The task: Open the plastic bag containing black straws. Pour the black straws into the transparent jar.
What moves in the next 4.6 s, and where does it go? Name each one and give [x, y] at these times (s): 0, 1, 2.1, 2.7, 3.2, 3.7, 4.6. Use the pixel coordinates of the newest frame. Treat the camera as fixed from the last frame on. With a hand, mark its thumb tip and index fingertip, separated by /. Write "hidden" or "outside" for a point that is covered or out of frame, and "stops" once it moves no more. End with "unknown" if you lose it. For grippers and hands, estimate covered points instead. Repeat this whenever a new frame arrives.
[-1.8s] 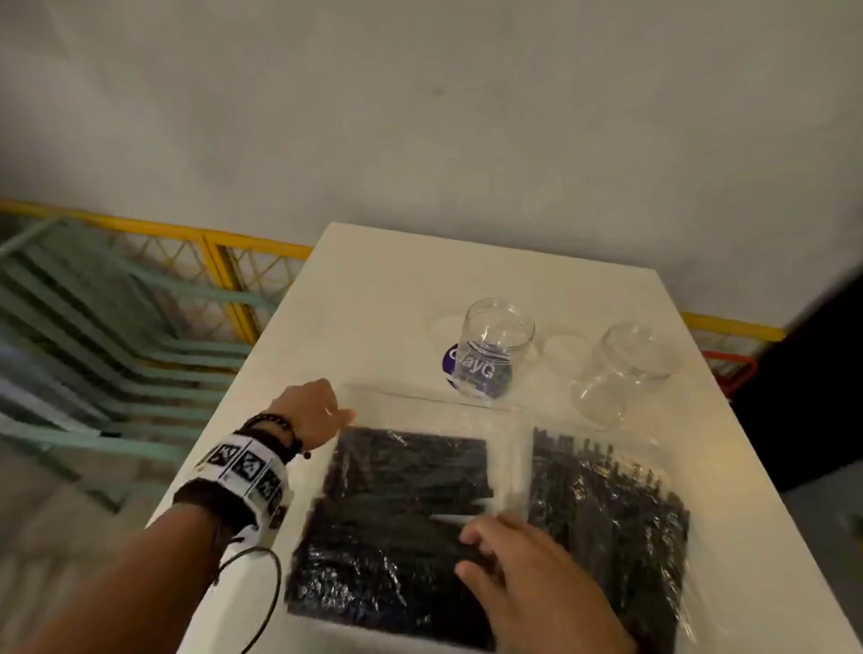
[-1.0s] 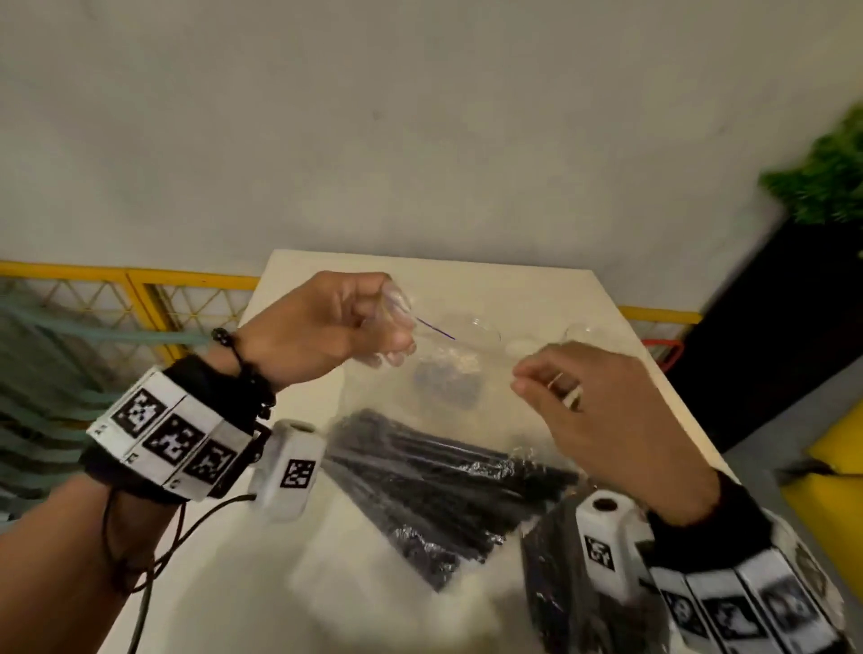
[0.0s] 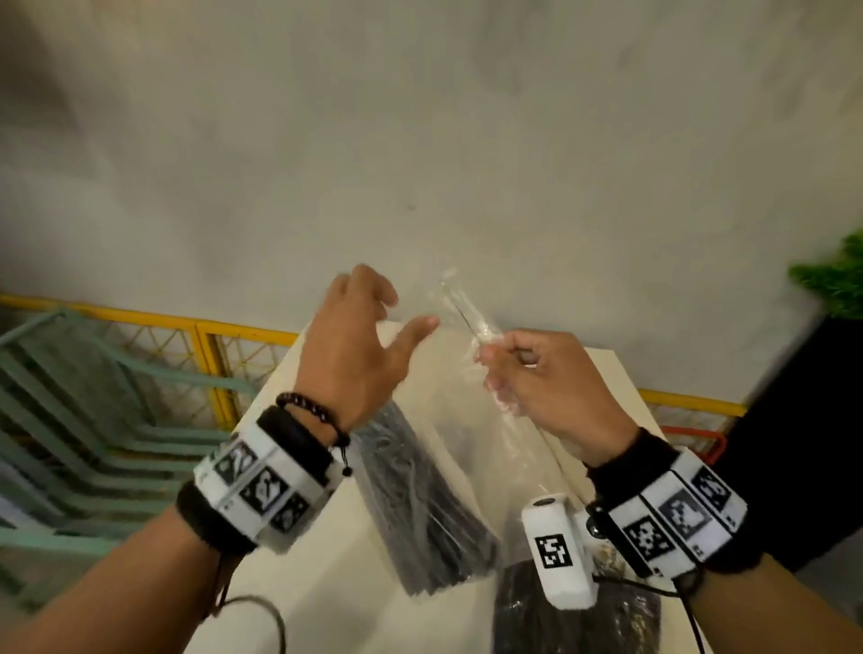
clear zip bag with blue seal: [452, 445] [470, 484] [453, 489] [412, 453] [467, 391] [508, 307] [516, 335]
bundle of thick black straws: [421, 506] [448, 514] [456, 508] [363, 494] [441, 437] [431, 392] [470, 391]
left hand: [442, 324]/[397, 309] [471, 338]/[467, 388] [438, 403]/[450, 380] [387, 280]/[428, 276] [354, 283]/[434, 299] [432, 162]/[497, 134] [397, 351]/[396, 345]
right hand: [482, 349]/[477, 366] [443, 391]/[468, 399] [538, 382]/[504, 403] [523, 441]/[565, 483] [577, 339]/[557, 336] [469, 428]/[476, 396] [507, 390]/[516, 365]

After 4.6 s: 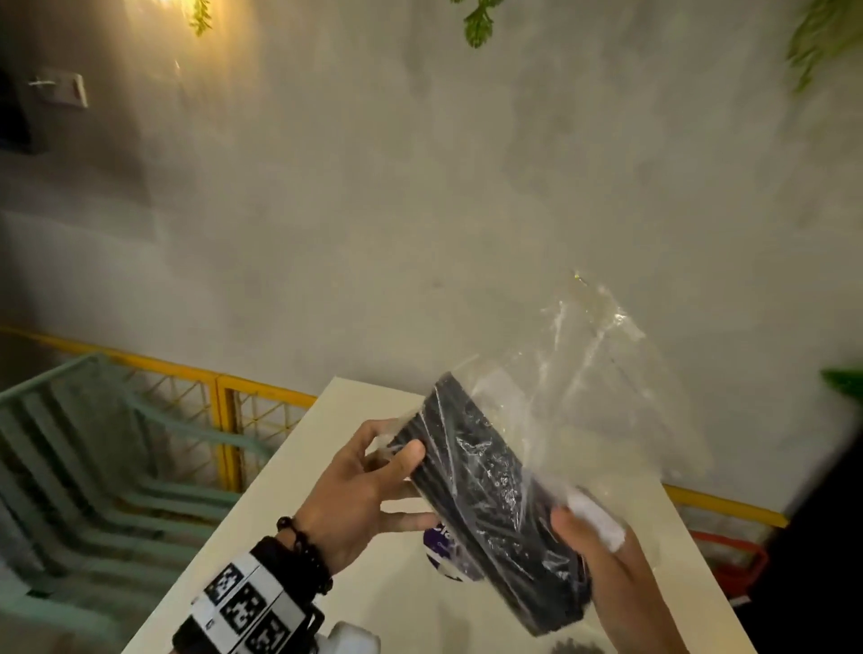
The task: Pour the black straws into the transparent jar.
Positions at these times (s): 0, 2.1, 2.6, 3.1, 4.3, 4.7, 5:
clear zip bag with blue seal: [546, 445] hidden [477, 576] [459, 566] [488, 577] [494, 606] [506, 615]
bundle of thick black straws: [496, 502] hidden [480, 534] [459, 525] [495, 520] [495, 538] [512, 556]

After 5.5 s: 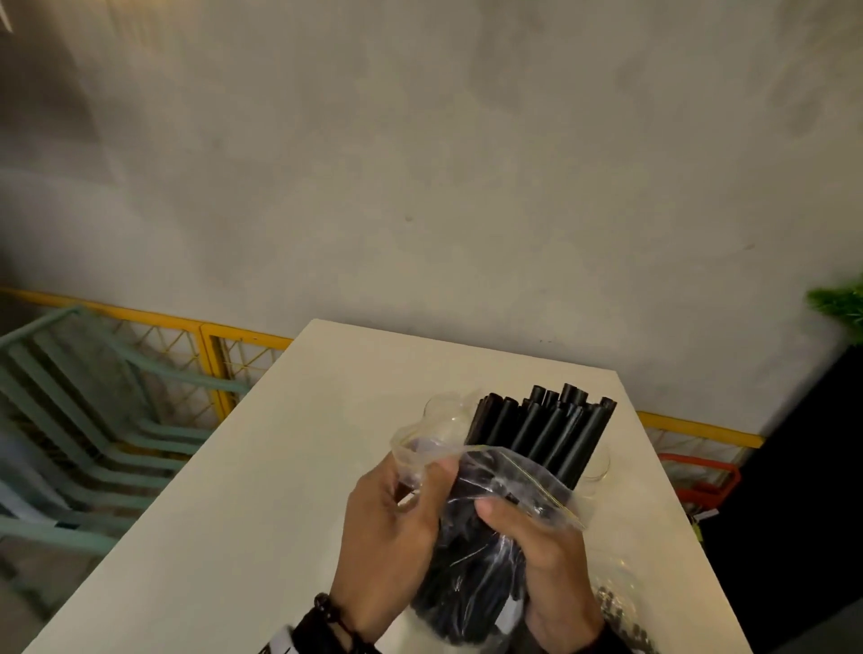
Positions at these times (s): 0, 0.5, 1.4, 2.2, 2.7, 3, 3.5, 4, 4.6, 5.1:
clear zip bag with blue seal: [479, 533] [499, 550] [393, 488] [477, 525] [492, 514] [501, 544] [497, 528] [517, 547] [444, 520] [419, 515]
bundle of thick black straws: [506, 485] [526, 494] [417, 447] [504, 466] [521, 464] [524, 491] [545, 485] [563, 508] [460, 478] [425, 464]
transparent jar: [448, 421] [448, 421] [448, 421] [448, 421] [448, 421] [448, 421] [448, 421] [449, 442] [351, 383] [353, 438]
left hand: [451, 459]/[469, 461] [512, 549]/[465, 472] [393, 469]/[391, 456] [486, 520]/[484, 451] [485, 466]/[473, 454] [491, 479]/[474, 494] [474, 429]/[486, 452] [460, 478]/[433, 407] [340, 437]/[347, 337] [333, 491]/[355, 387]
right hand: [471, 510]/[469, 466] [512, 517]/[492, 510] [343, 460]/[412, 420] [455, 520]/[460, 479] [485, 486]/[494, 465] unknown

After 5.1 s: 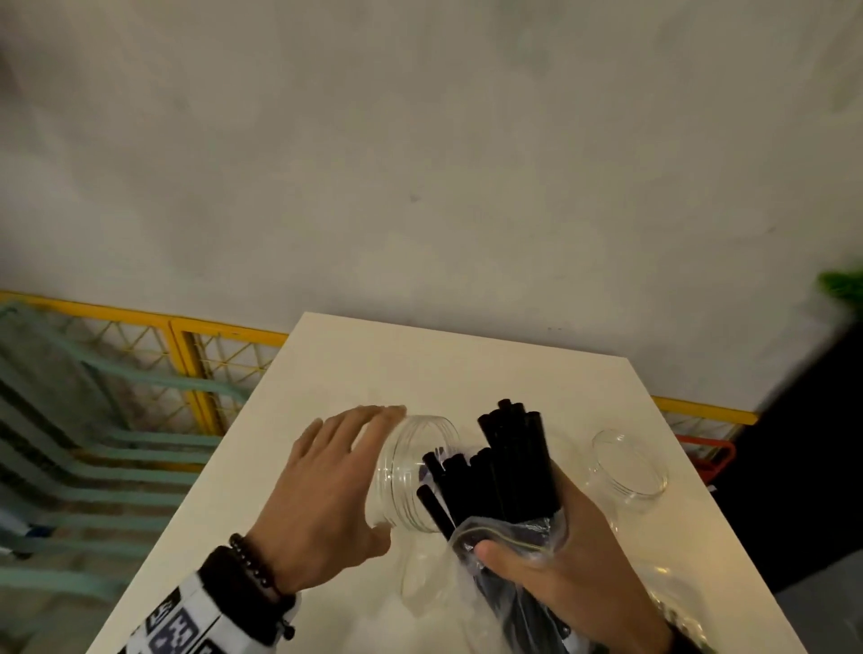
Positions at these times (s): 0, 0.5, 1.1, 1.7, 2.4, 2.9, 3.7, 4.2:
clear zip bag with blue seal: [510, 580] [531, 600] [565, 599] [600, 505] [567, 496] [564, 454] [551, 406] [533, 496]
bundle of thick black straws: [506, 512] [507, 551] [502, 533] [482, 532] [451, 544] [444, 533] [445, 518] [470, 514]
transparent jar: [402, 475] [414, 500] [418, 527] [461, 563] [444, 573] [448, 557] [462, 545] [458, 538]
left hand: [389, 545]/[403, 416] [386, 586]/[411, 451] [421, 592]/[423, 468] [475, 623]/[474, 493] [461, 630]/[460, 509] [467, 605]/[456, 499] [481, 587]/[466, 488] [474, 587]/[468, 489]
right hand: [480, 554]/[496, 482] [491, 596]/[500, 534] [502, 595]/[488, 485] [517, 597]/[478, 471] [467, 584]/[426, 489] [454, 530]/[411, 484] [460, 499]/[438, 452] [481, 458]/[454, 433]

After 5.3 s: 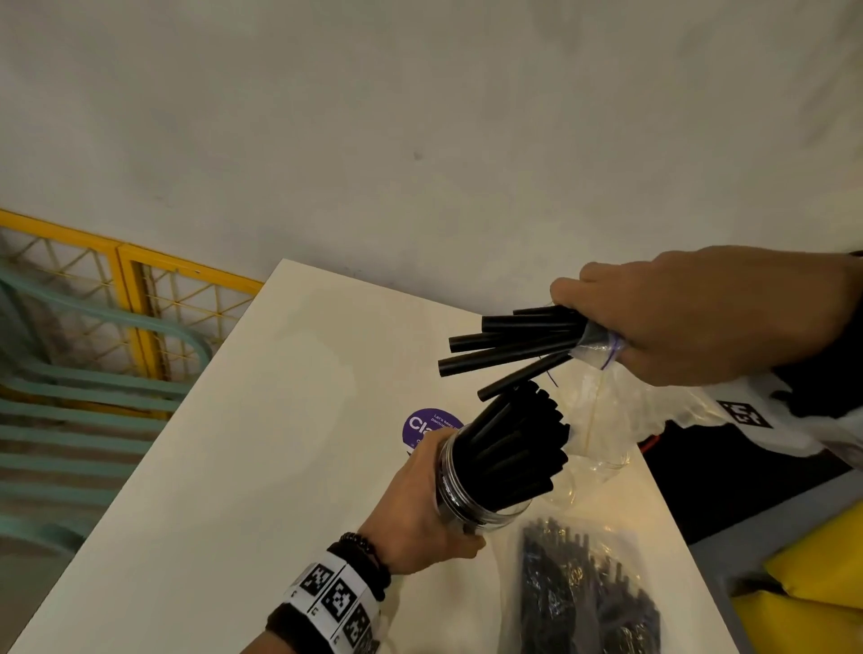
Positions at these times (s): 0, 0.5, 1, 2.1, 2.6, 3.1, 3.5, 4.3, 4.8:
clear zip bag with blue seal: [627, 405] [662, 399] [674, 453] [684, 507] [689, 357] [712, 289] [670, 437] [650, 459] [479, 571]
bundle of thick black straws: [502, 456] [502, 444] [458, 419] [494, 454] [492, 477] [492, 459] [496, 454] [468, 431] [442, 387]
transparent jar: [465, 492] [464, 487] [430, 477] [451, 494] [467, 506] [464, 503] [467, 505] [438, 483] [413, 442]
left hand: [487, 540]/[471, 435] [480, 532]/[470, 426] [449, 518]/[438, 415] [465, 540]/[465, 435] [493, 551]/[480, 449] [487, 546]/[473, 439] [485, 548]/[475, 449] [456, 527]/[443, 434] [430, 478]/[413, 384]
right hand: [599, 332]/[600, 325] [626, 336]/[645, 333] [659, 406]/[637, 365] [605, 450]/[593, 443] [559, 442]/[559, 432] [550, 380]/[539, 367] [602, 424]/[522, 357] [611, 405]/[610, 364] [490, 493]/[520, 436]

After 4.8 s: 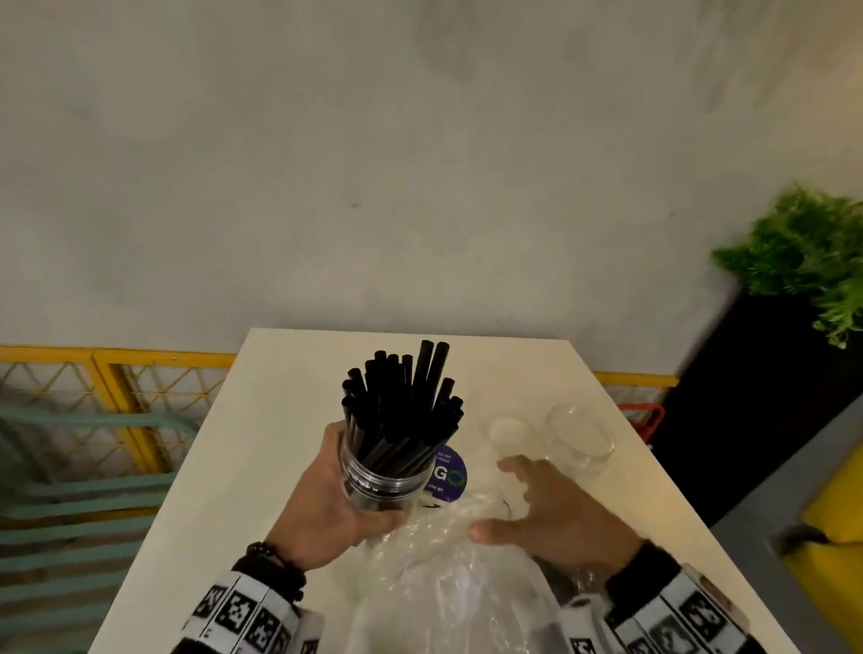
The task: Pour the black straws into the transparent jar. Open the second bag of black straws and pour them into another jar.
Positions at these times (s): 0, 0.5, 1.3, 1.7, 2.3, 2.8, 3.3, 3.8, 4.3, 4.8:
clear zip bag with blue seal: [452, 587] [452, 587] [452, 587] [461, 596] [491, 518] stops
bundle of thick black straws: [396, 425] [422, 435] [430, 413] stops
transparent jar: [382, 485] [415, 498] [431, 461] stops
slider bag of thin black straws: [569, 587] [569, 587] [569, 587] [569, 587] [697, 636] outside outside hidden hidden hidden
left hand: [406, 517]/[374, 427] [436, 523]/[405, 438] [377, 438]/[356, 434] outside/[480, 613] [561, 610]/[527, 573] [802, 479]/[749, 432] [852, 519]/outside outside outside outside
right hand: [463, 519]/[491, 452] [465, 393]/[461, 350] [673, 615]/[691, 618] [631, 608]/[679, 622] [636, 531]/[665, 544] [806, 489]/[784, 469] [825, 448]/[813, 497] outside outside outside

